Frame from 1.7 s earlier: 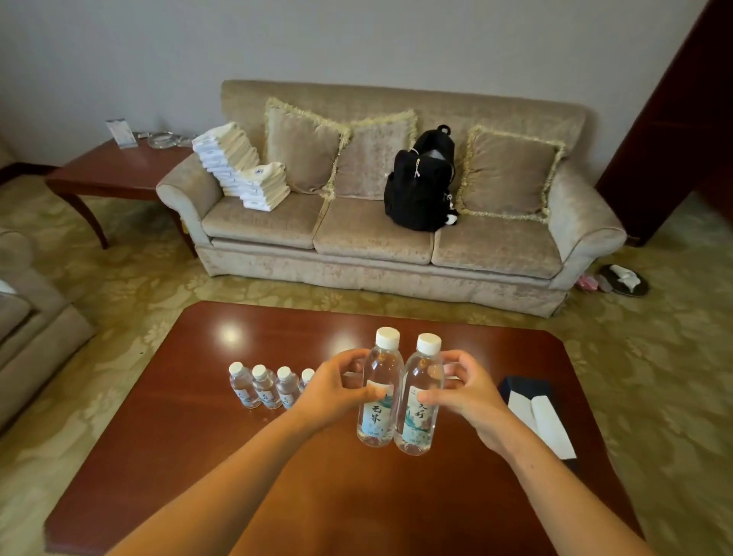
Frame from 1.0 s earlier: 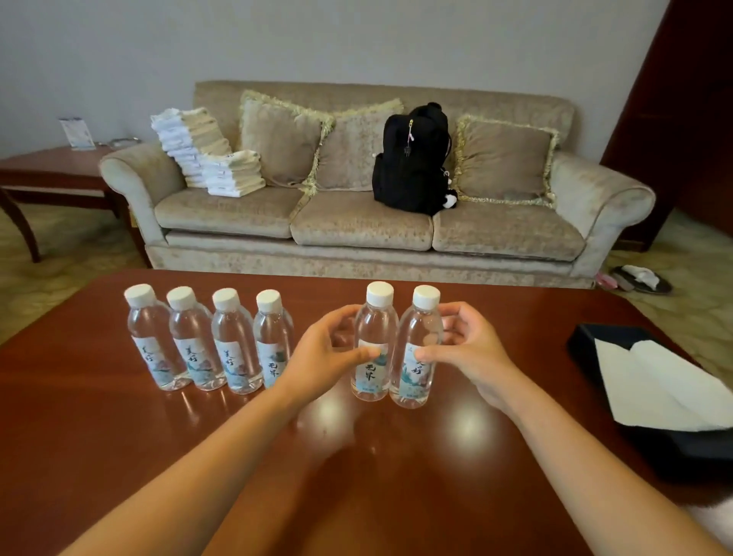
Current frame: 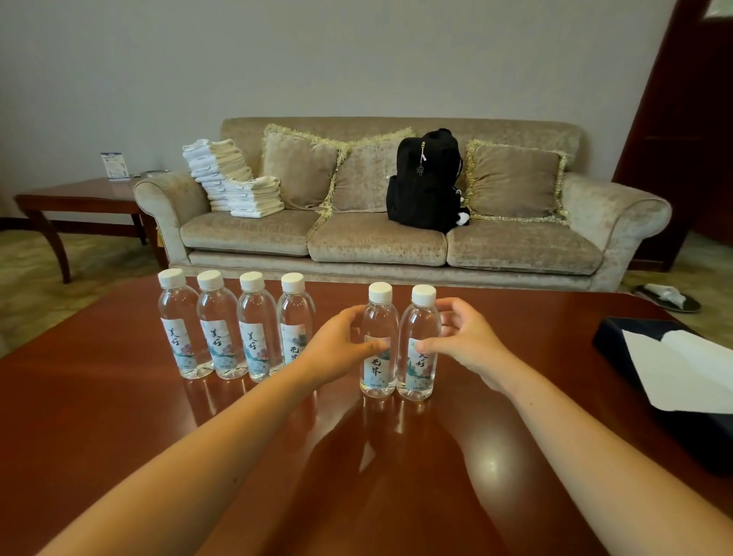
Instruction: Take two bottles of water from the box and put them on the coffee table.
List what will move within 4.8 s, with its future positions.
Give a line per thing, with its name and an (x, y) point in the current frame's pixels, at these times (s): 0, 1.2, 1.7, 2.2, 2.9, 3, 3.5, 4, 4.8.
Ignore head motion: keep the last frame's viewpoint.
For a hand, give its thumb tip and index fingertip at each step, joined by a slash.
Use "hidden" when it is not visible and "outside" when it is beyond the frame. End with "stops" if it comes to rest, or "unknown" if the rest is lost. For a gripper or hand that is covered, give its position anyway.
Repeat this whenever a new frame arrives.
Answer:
clear water bottle with white cap: (379, 343) (334, 333) stops
clear water bottle with white cap: (419, 345) (373, 335) stops
left hand: (389, 344)/(372, 304) (342, 296)/(345, 271) (339, 293)/(342, 268) (336, 341)/(322, 287) (330, 453)/(318, 411) (330, 454)/(318, 411) (328, 456)/(316, 415) (326, 475)/(315, 433) unknown
right hand: (416, 348)/(426, 310) (368, 298)/(369, 283) (365, 293)/(367, 281) (360, 354)/(378, 293) (349, 455)/(367, 412) (348, 455)/(367, 412) (351, 455)/(368, 414) (372, 494)/(382, 439) unknown

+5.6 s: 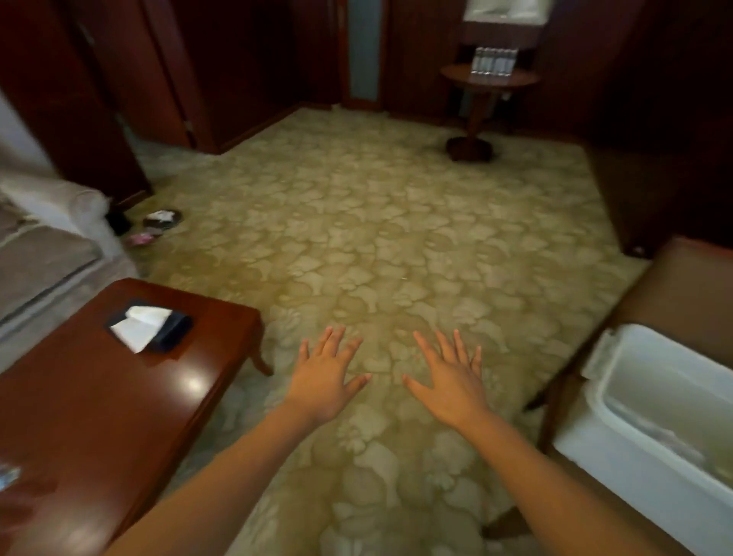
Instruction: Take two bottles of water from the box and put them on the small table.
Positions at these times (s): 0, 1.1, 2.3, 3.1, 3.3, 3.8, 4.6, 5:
clear water bottle with white cap: hidden (691, 480) (691, 480) (697, 491) (699, 489) (691, 478) (684, 386) (631, 351)
clear water bottle with white cap: hidden hidden (722, 494) (728, 502) (728, 500) outside outside (692, 356)
left hand: (373, 371)/(359, 331) (720, 413)/(719, 383) (707, 460)/(698, 438) (711, 484)/(709, 452) (711, 485)/(712, 456) (703, 470)/(700, 439) (703, 367)/(692, 353) (644, 330)/(632, 316)
right hand: (403, 371)/(417, 327) outside (714, 479)/(719, 464) (719, 498)/outside (720, 497)/(725, 485) (715, 476)/(714, 460) (721, 386)/(709, 362) (678, 348)/(661, 314)

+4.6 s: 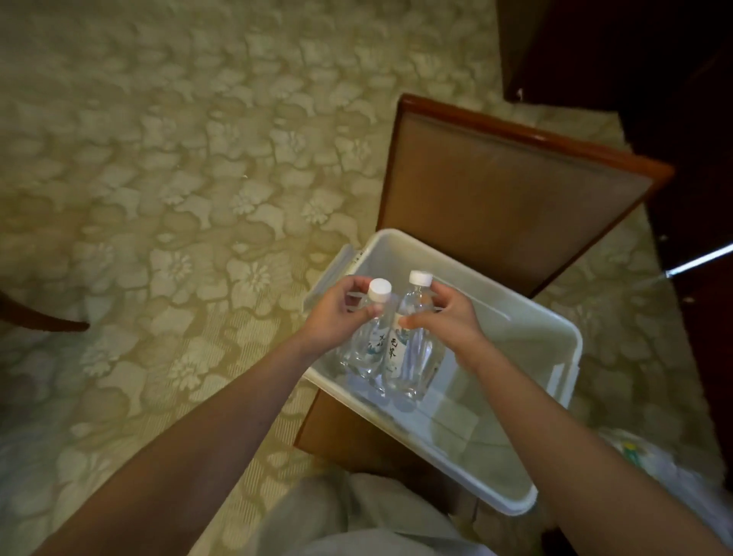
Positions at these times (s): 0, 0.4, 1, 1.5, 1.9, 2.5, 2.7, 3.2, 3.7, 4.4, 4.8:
clear water bottle with white cap: (366, 330) (190, 345) outside hidden hidden hidden hidden hidden hidden hidden hidden
clear water bottle with white cap: (410, 336) (223, 359) outside hidden hidden hidden hidden hidden hidden hidden hidden
left hand: (383, 306)/(376, 288) (171, 323)/(171, 294) unknown
right hand: (398, 328)/(410, 289) (211, 347)/(219, 282) unknown

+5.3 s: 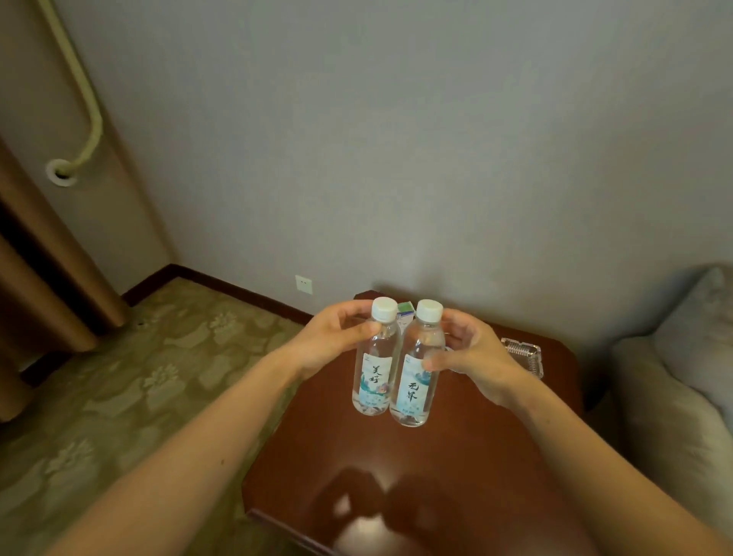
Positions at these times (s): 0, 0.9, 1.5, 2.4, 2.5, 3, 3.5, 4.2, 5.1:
clear water bottle with white cap: (376, 358) (366, 405) (366, 405) (369, 391) stops
clear water bottle with white cap: (418, 363) (394, 410) (393, 410) (395, 401) stops
left hand: (384, 326)/(385, 307) (368, 385)/(377, 373) (366, 386)/(371, 365) (371, 415)/(361, 377) (370, 412)/(361, 375) (369, 413)/(358, 375) (368, 423)/(350, 380) (359, 512)/(353, 464) unknown
right hand: (425, 372)/(421, 320) (397, 414)/(399, 376) (391, 415)/(402, 380) (385, 425)/(402, 403) (385, 423)/(400, 400) (384, 419)/(401, 393) (375, 427)/(410, 394) (378, 519)/(402, 476) unknown

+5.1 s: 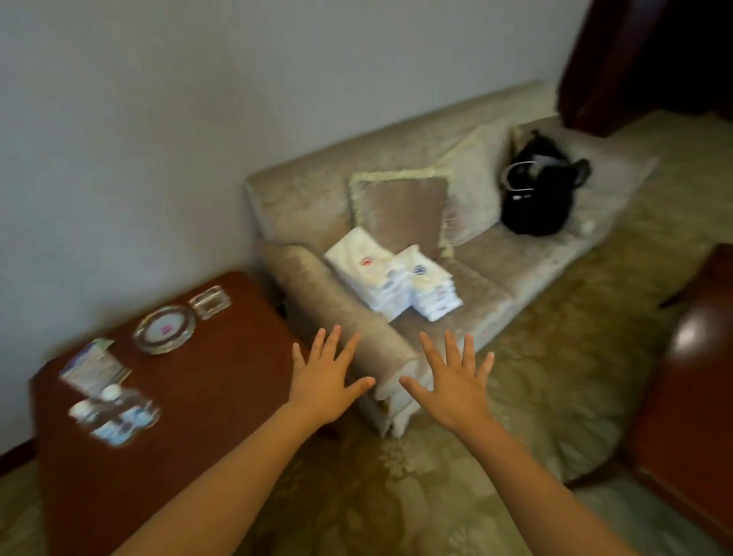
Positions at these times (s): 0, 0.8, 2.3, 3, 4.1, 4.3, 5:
left hand: (373, 375)/(359, 330) outside unknown
right hand: (401, 373)/(423, 329) outside unknown

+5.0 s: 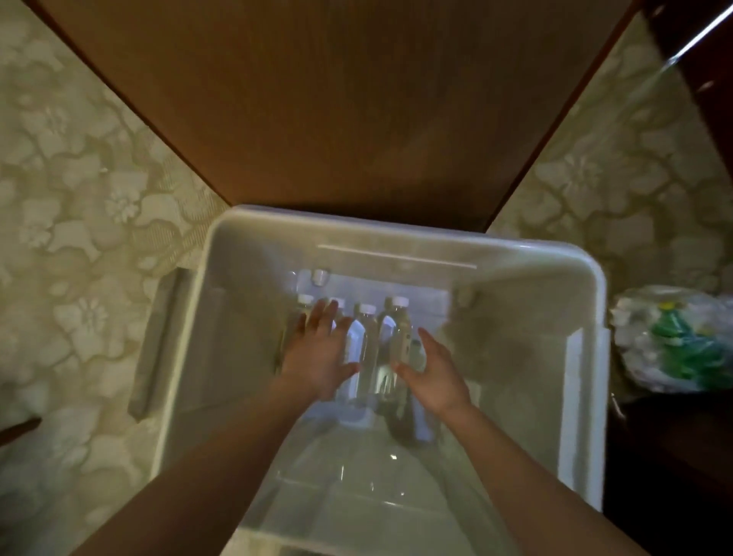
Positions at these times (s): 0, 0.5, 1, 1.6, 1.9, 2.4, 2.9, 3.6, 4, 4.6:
clear water bottle with white cap: (361, 353) (361, 353) (386, 353) (359, 371) (249, 430) outside hidden hidden hidden hidden
clear water bottle with white cap: (394, 350) (395, 350) (418, 361) (403, 370) (323, 401) outside hidden hidden hidden hidden
left hand: (362, 358)/(351, 308) (374, 350)/(354, 322) (395, 359)/(384, 320) (372, 380)/(345, 326) (265, 440)/(227, 369) outside unknown
right hand: (393, 364)/(419, 328) (385, 350)/(402, 340) (404, 356)/(427, 341) (386, 375)/(407, 348) (310, 430)/(330, 365) outside unknown

